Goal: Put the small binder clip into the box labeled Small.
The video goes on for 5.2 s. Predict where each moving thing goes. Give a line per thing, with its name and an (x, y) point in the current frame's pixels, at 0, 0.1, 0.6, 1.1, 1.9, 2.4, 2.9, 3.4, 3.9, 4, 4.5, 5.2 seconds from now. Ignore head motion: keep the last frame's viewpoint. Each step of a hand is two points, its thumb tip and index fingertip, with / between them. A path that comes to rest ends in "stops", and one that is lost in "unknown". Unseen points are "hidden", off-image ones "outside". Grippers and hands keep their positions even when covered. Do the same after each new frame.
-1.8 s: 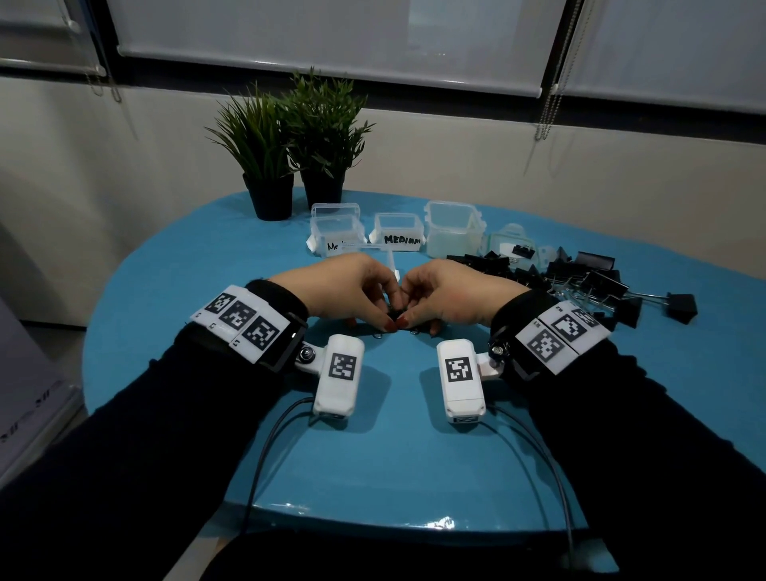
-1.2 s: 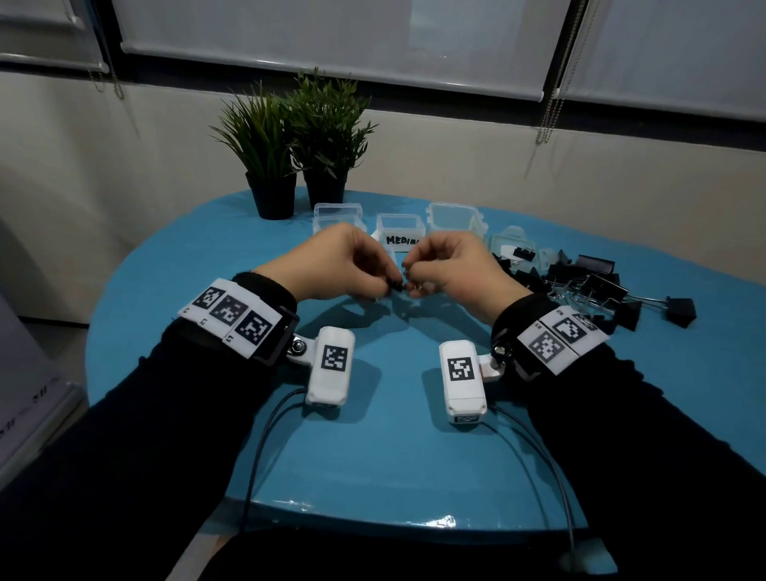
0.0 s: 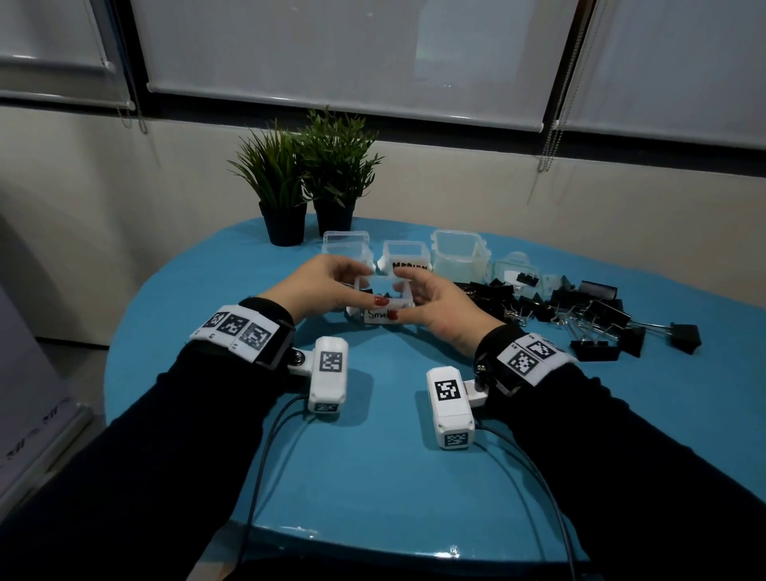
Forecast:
clear plastic lid: (346, 238) (346, 238) (345, 237) (362, 218) (376, 282) (376, 287) stops
left hand: (382, 297)/(374, 275) (378, 264)/(368, 263) (338, 251)/(341, 235) (357, 233)/(356, 206) (369, 295)/(362, 269) (382, 300)/(391, 274) (396, 299)/(401, 275) (392, 308)/(399, 279) (394, 306)/(399, 279) (395, 306)/(399, 277) (371, 319)/(366, 282) (368, 288)/(354, 302)
right hand: (389, 323)/(394, 272) (390, 321)/(392, 275) (390, 321)/(391, 274) (390, 321)/(392, 276) (392, 324)/(399, 283) (395, 324)/(406, 285) (394, 325)/(400, 289) (388, 323)/(407, 288) (400, 322)/(413, 275) (401, 319)/(413, 270) (392, 315)/(397, 272) (397, 280)/(399, 285)

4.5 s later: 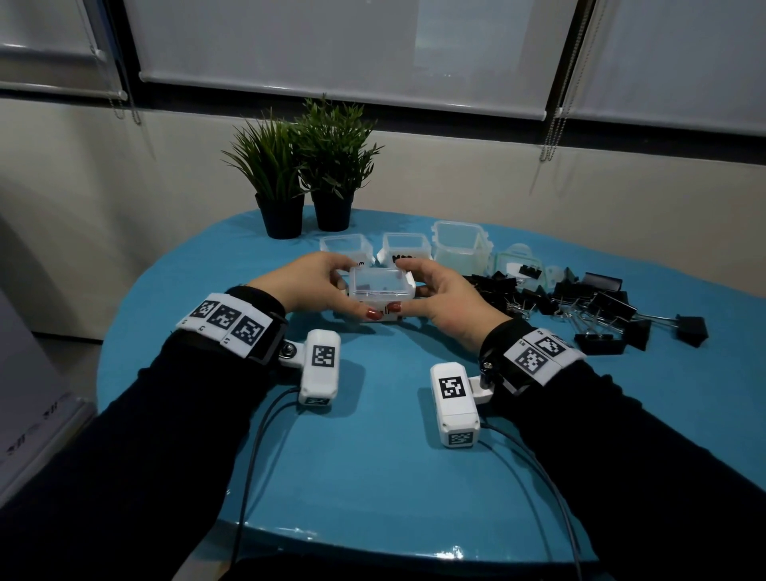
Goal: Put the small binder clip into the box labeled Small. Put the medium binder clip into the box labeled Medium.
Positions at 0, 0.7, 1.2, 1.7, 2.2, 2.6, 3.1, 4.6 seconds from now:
clear box labeled Small: (381, 300) (380, 302) (380, 302) (351, 298) (288, 271) (296, 260) (282, 264) (282, 264)
clear plastic lid: (381, 281) (381, 282) (380, 283) (357, 279) (290, 254) (297, 245) (282, 248) (282, 248)
clear box labeled Medium: (346, 249) (346, 249) (346, 249) (346, 249) (346, 249) (346, 249) hidden (366, 244)
bunch of black binder clips: (509, 295) (509, 295) (509, 295) (509, 295) (509, 295) (509, 295) (509, 295) (445, 307)
left hand: (371, 313)/(365, 275) (367, 282)/(353, 296) (370, 280)/(344, 294) (387, 307)/(382, 270) (317, 265)/(288, 245) (310, 252)/(292, 249) (382, 255)/(376, 251) (364, 269)/(358, 250)
right hand: (392, 309)/(397, 265) (397, 273)/(399, 279) (397, 283)/(425, 291) (395, 286)/(389, 285) (384, 330)/(377, 295) (383, 332)/(376, 295) (398, 308)/(396, 297) (457, 298)/(467, 290)

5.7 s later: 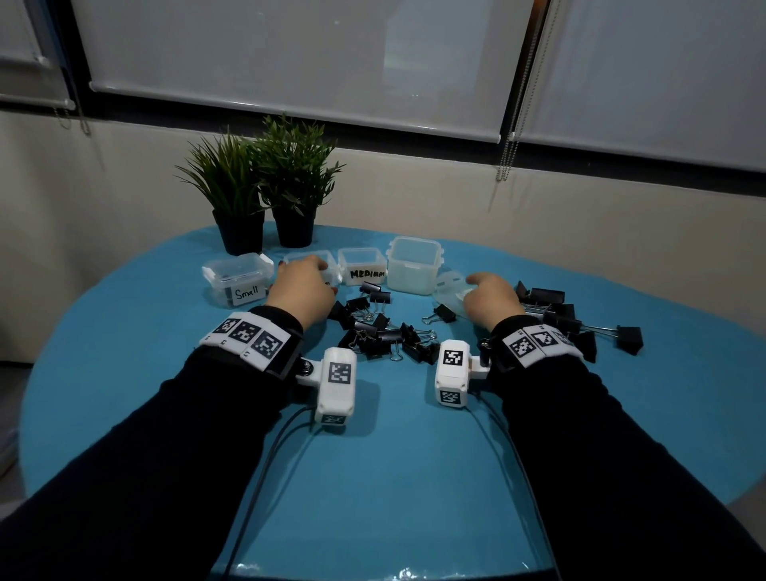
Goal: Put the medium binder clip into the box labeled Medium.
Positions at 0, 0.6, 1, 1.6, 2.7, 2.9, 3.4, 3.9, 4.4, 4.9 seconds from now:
clear box labeled Medium: (312, 267) (327, 284) (353, 256) (383, 260) (380, 271) stops
medium black binder clip: hidden hidden hidden hidden (414, 248) (389, 270) (378, 285) (370, 282) stops
left hand: (331, 287)/(321, 264) (300, 288)/(325, 277) (341, 272)/(345, 269) (357, 251)/(368, 232) (376, 261)/(366, 275) (381, 266)/(372, 277) (381, 258)/(373, 269) (371, 252)/(369, 262) (370, 253)/(370, 265) (370, 257)/(371, 268)
right hand: (478, 299)/(465, 285) (411, 299)/(412, 287) (414, 250)/(411, 260) (399, 261)/(397, 268) (421, 253)/(425, 235) (395, 274)/(393, 258) (385, 285)/(372, 275) (441, 287)/(425, 280) (433, 323)/(418, 308) (434, 332)/(436, 314)

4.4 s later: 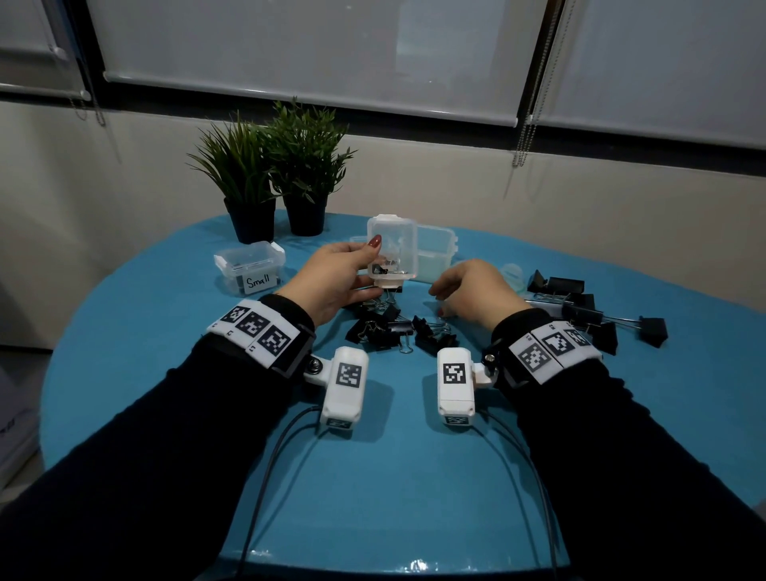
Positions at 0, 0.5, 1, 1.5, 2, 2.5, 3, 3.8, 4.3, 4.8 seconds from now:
clear box labeled Medium: (391, 249) (391, 252) (394, 256) (404, 261) (396, 256) (389, 250) (394, 255) (407, 263) stops
medium black binder clip: (381, 270) (381, 271) (382, 275) (395, 280) (386, 275) hidden hidden hidden hidden hidden
medium black binder clip: hidden (452, 311) (445, 259) (408, 258) (405, 276) (399, 267) (404, 272) hidden hidden hidden
medium black binder clip: (423, 328) (423, 328) (423, 328) (423, 328) (423, 328) (416, 328) (449, 244) (420, 243) (412, 252) (404, 271)
left hand: (381, 240)/(382, 252) (381, 244)/(382, 255) (384, 247)/(382, 259) (398, 251)/(398, 264) (388, 247)/(384, 259) (376, 243)/(378, 252) (382, 244)/(382, 259) (400, 250)/(401, 265) stops
right hand: (445, 312)/(430, 296) (447, 321)/(449, 302) (440, 260)/(454, 253) (410, 261)/(410, 256) (449, 250)/(431, 242) (407, 329)/(421, 318) (446, 242)/(446, 231) (417, 252)/(426, 226) (419, 256)/(407, 234) (415, 265)/(391, 257)

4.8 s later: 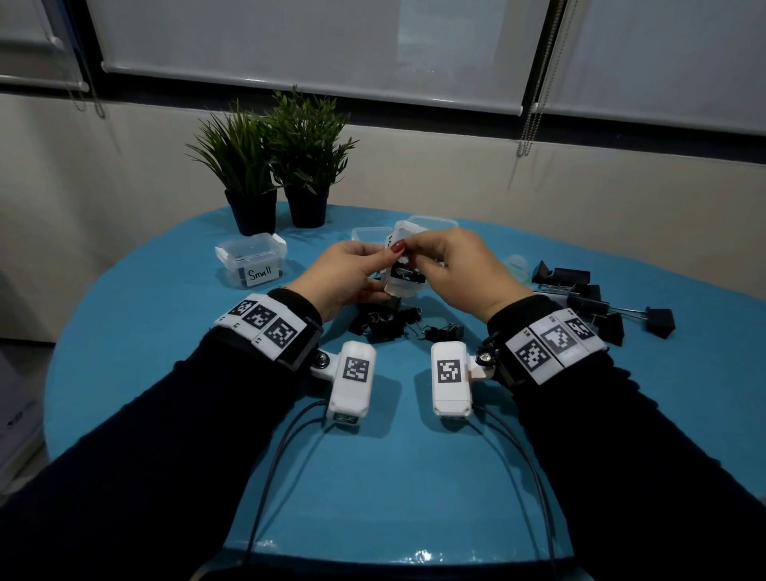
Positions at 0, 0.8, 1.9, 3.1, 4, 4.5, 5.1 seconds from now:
clear box labeled Medium: (407, 256) (413, 236) (413, 230) (388, 231) (404, 244) (415, 252) (419, 250)
medium black binder clip: (433, 334) (433, 334) (433, 334) (436, 339) (429, 222) (431, 229) (419, 247)
left hand: (403, 245)/(399, 256) (401, 229)/(404, 248) (408, 235)/(404, 237) (376, 218)/(375, 235) (391, 224)/(392, 242) (406, 231)/(401, 252) (411, 232)/(408, 251)
right hand: (418, 256)/(394, 248) (402, 271)/(412, 260) (404, 263)/(396, 239) (430, 350)/(442, 324) (434, 237)/(441, 209) (435, 227)/(436, 199) (417, 237)/(408, 221)

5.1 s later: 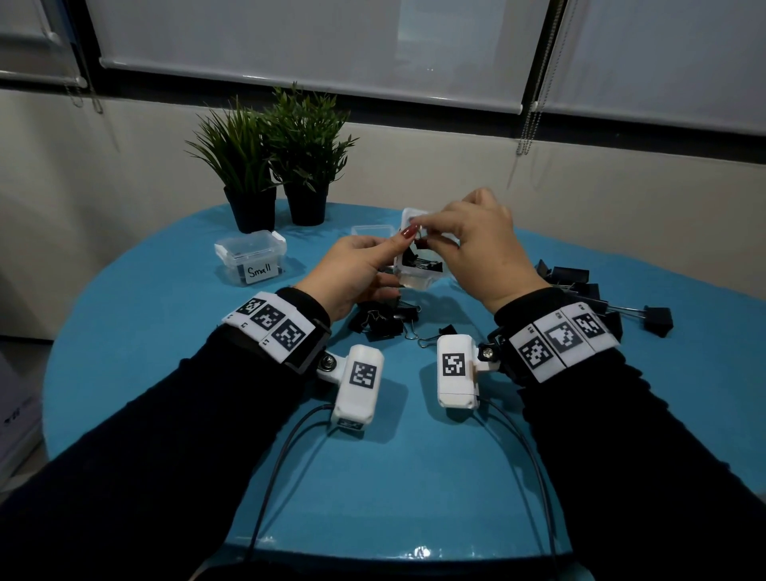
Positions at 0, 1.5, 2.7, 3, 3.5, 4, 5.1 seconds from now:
clear box labeled Medium: (419, 248) (411, 238) (397, 234) (399, 237) (419, 253) stops
medium black binder clip: (448, 331) (448, 331) (441, 335) (448, 246) (463, 251) (423, 226) (417, 263)
left hand: (411, 229)/(408, 249) (403, 222)/(405, 235) (383, 218)/(386, 234) (387, 222)/(391, 238) (406, 234)/(405, 254) (404, 232)/(408, 256) (409, 236)/(413, 254)
right hand: (417, 235)/(408, 219) (434, 241)/(412, 228) (427, 333)/(424, 316) (432, 228)/(442, 227) (447, 197)/(468, 237) (427, 229)/(432, 228) (433, 254)/(406, 246)

